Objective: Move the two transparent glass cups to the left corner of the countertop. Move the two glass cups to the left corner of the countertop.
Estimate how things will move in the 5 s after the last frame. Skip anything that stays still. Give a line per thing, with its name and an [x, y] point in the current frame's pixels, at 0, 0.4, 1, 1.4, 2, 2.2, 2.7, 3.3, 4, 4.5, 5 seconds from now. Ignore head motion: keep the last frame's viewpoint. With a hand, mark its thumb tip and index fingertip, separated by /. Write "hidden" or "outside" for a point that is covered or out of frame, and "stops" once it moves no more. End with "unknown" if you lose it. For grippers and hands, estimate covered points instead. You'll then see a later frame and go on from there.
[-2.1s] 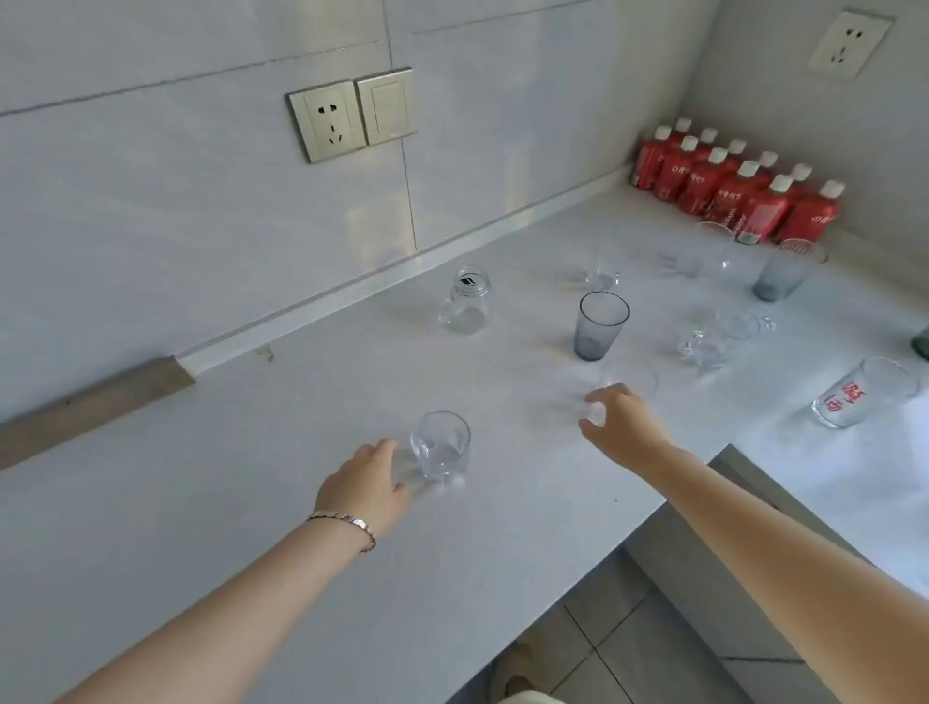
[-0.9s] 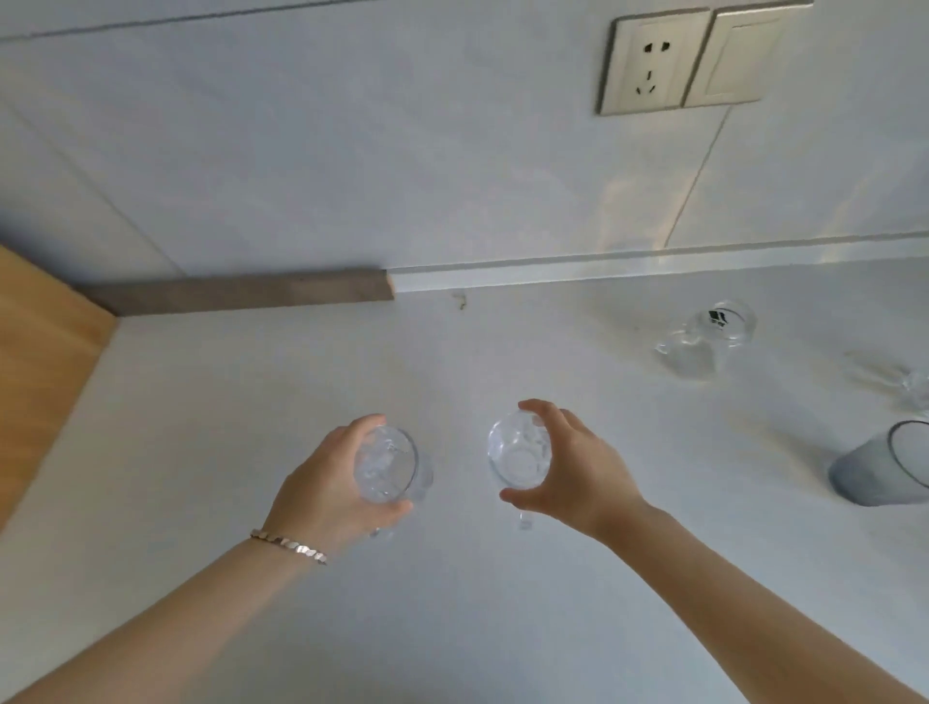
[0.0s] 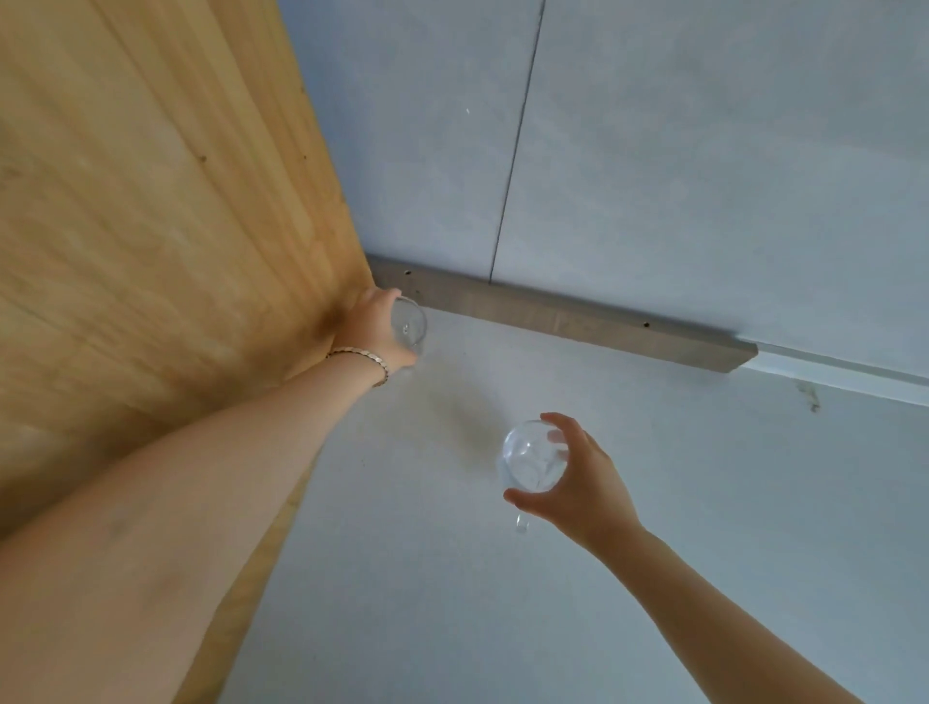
clear glass mug: [406, 325] [409, 314] [387, 301] hidden hidden hidden hidden hidden [396, 316] stops
clear glass mug: [533, 457] [477, 325] [462, 323] stops
glass jar mug with black logo: outside outside outside outside outside outside outside outside outside [596, 525] [557, 403]
ribbed gray glass tumbler: outside outside outside outside outside outside outside outside outside [801, 599] [729, 547]
left hand: [412, 355]/[398, 292] [412, 339]/[404, 275] [439, 342]/[429, 283] [722, 500]/[714, 498] outside outside outside outside outside [640, 506]/[578, 473] [588, 384]/[533, 363]
right hand: [504, 497]/[536, 416] [456, 351]/[489, 294] [543, 447]/[551, 406] [882, 627]/[871, 588] outside outside outside outside outside [833, 671]/[828, 538] [733, 592]/[747, 484]

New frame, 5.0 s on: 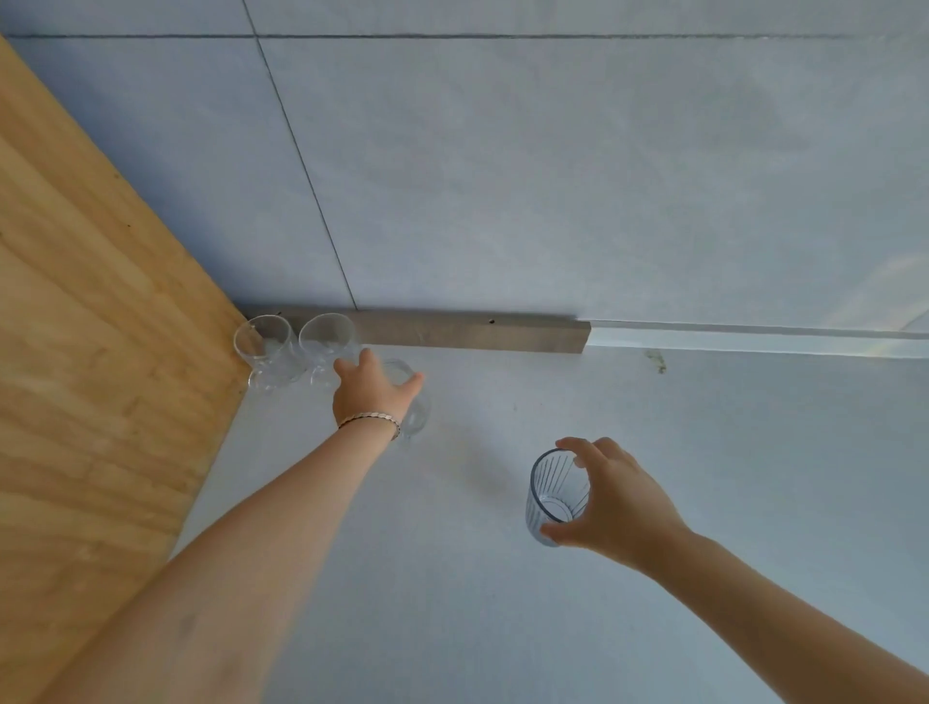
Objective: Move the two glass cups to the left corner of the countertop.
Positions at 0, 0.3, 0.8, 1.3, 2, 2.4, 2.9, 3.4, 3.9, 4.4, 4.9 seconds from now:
glass jar mug with black logo: [404, 398] [402, 384] [398, 345] stops
ribbed gray glass tumbler: [557, 496] [526, 449] [461, 348] stops
clear glass mug: outside outside outside outside outside outside outside outside outside [709, 527] [530, 357]
clear glass mug: outside outside outside outside outside outside outside outside outside [555, 512] [428, 474]
left hand: [423, 375]/[379, 366] [417, 402]/[386, 366] [403, 358]/[374, 322] [398, 389]/[378, 366] outside outside outside outside outside [602, 565]/[546, 469] [454, 506]/[411, 435]
right hand: [535, 528]/[551, 433] [500, 474]/[515, 392] [447, 357]/[467, 305] [525, 438]/[532, 417] outside outside outside outside outside [734, 571]/[708, 489] [528, 378]/[530, 328]

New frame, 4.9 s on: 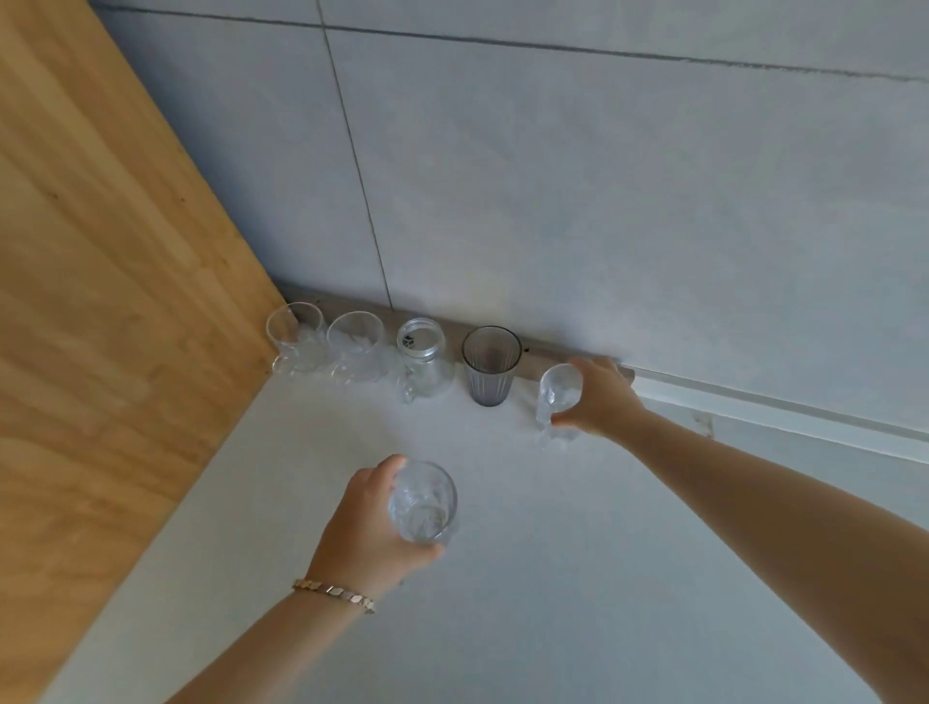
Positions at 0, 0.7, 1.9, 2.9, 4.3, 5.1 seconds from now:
clear glass mug: [422, 502] [364, 603] [267, 402] hidden hidden hidden
left hand: [438, 547]/[411, 459] [405, 695]/[352, 587] [251, 435]/[247, 368] outside outside unknown
right hand: [551, 421]/[565, 366] [623, 622]/[609, 572] [377, 551]/[396, 526] outside unknown

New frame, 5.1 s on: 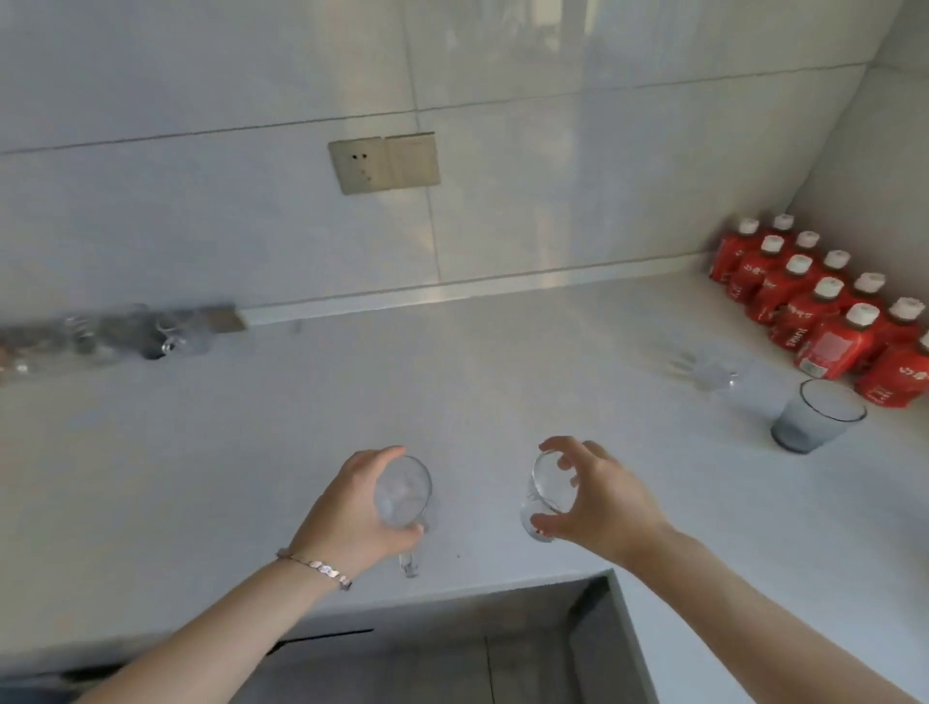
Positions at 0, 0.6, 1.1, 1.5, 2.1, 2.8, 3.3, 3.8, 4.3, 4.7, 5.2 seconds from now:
clear glass mug: [402, 495] outside outside outside outside stops
clear glass with red print: [550, 495] [54, 514] [1, 425] [25, 400] [41, 387] [51, 388] stops
clear glass mug: [718, 366] [718, 366] [718, 366] [718, 366] [718, 366] [718, 366] [718, 366] [718, 366] [722, 358] [688, 362] [594, 384]
ribbed gray glass tumbler: [816, 417] [816, 417] [816, 417] [816, 417] [816, 417] [816, 417] [816, 417] [816, 417] [816, 417] [800, 408] [750, 423]
left hand: [422, 527]/[407, 445] outside outside outside outside/[6, 373] [87, 397]/[108, 392] [350, 466]/[361, 465] [575, 420]/[576, 409] [737, 373]/[713, 335] [700, 375]/[690, 340] [607, 410]/[593, 360]
right hand: [529, 516]/[533, 441] [44, 542]/[60, 470] outside/[3, 401] outside/[25, 380] [11, 393]/[39, 359] [152, 449]/[178, 439] [485, 602]/[502, 589] [721, 559]/[727, 550] [812, 453]/[818, 453] [762, 398]/[827, 369] [737, 426]/[757, 376]

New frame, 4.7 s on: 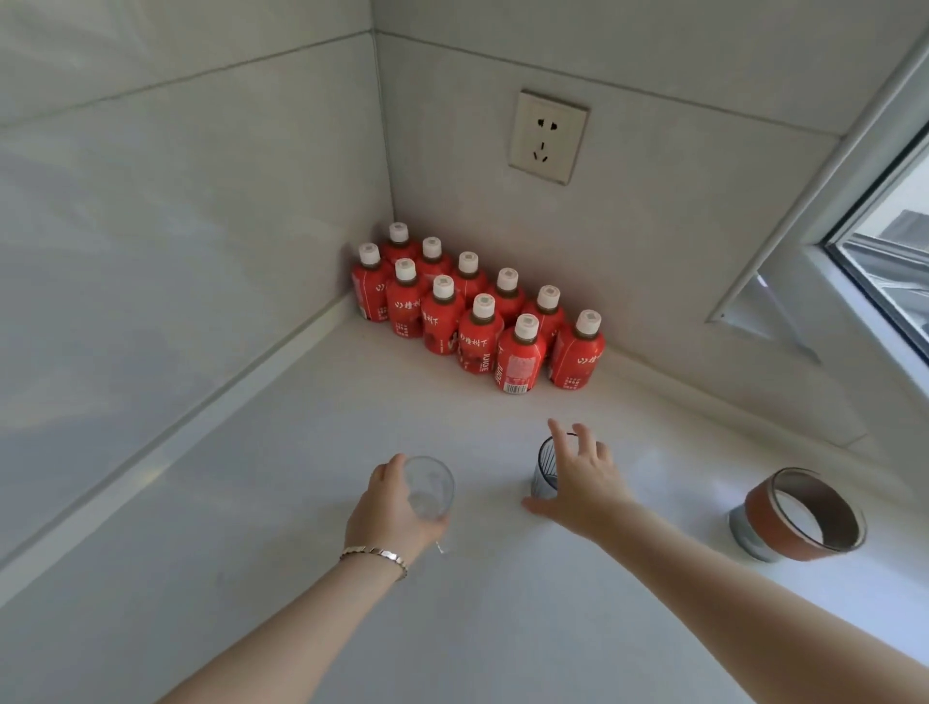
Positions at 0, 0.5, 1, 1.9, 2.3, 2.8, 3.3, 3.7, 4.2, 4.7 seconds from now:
clear glass mug: [425, 491] outside outside hidden hidden hidden hidden hidden hidden hidden
ribbed gray glass tumbler: [553, 467] [553, 605] outside hidden hidden hidden hidden hidden hidden hidden
left hand: [450, 513]/[408, 458] outside/[301, 673] outside unknown
right hand: [523, 496]/[550, 414] [557, 658]/[525, 538] outside unknown

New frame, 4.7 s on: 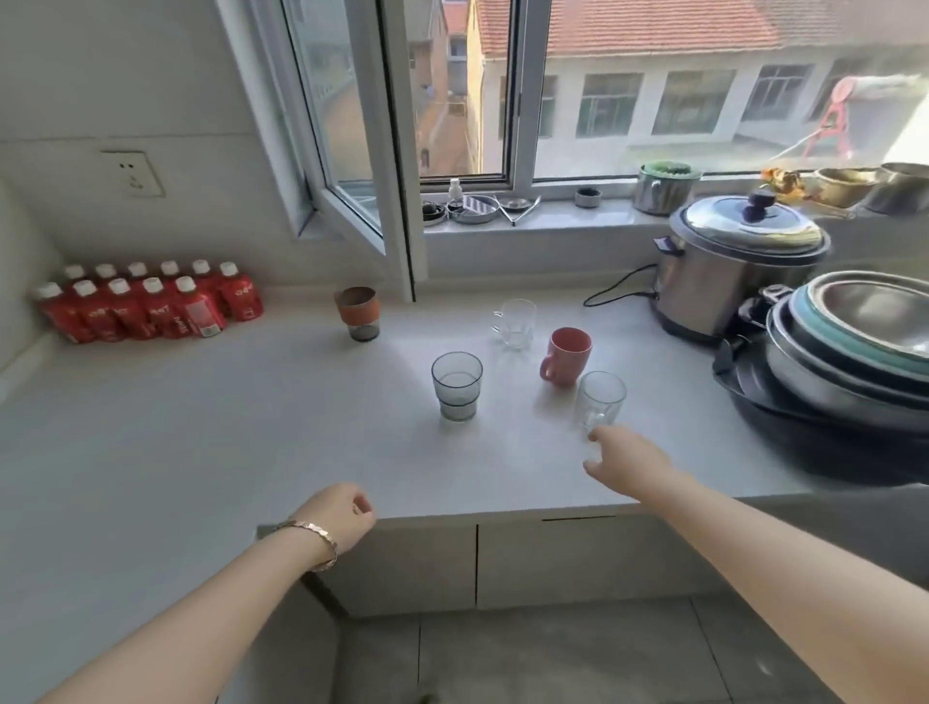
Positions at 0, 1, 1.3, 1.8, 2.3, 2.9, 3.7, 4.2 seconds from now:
smoky stepped glass tumbler: [457, 386] [462, 377] [441, 404] outside hidden hidden hidden hidden
clear glass mug: [598, 402] [560, 360] [505, 364] [372, 552] outside hidden hidden hidden
left hand: [367, 511]/[369, 513] [484, 381]/[443, 351] [471, 395]/[412, 379] outside unknown
right hand: [584, 456]/[590, 437] [554, 373]/[542, 336] [509, 380]/[478, 341] [395, 580]/[314, 550] outside unknown

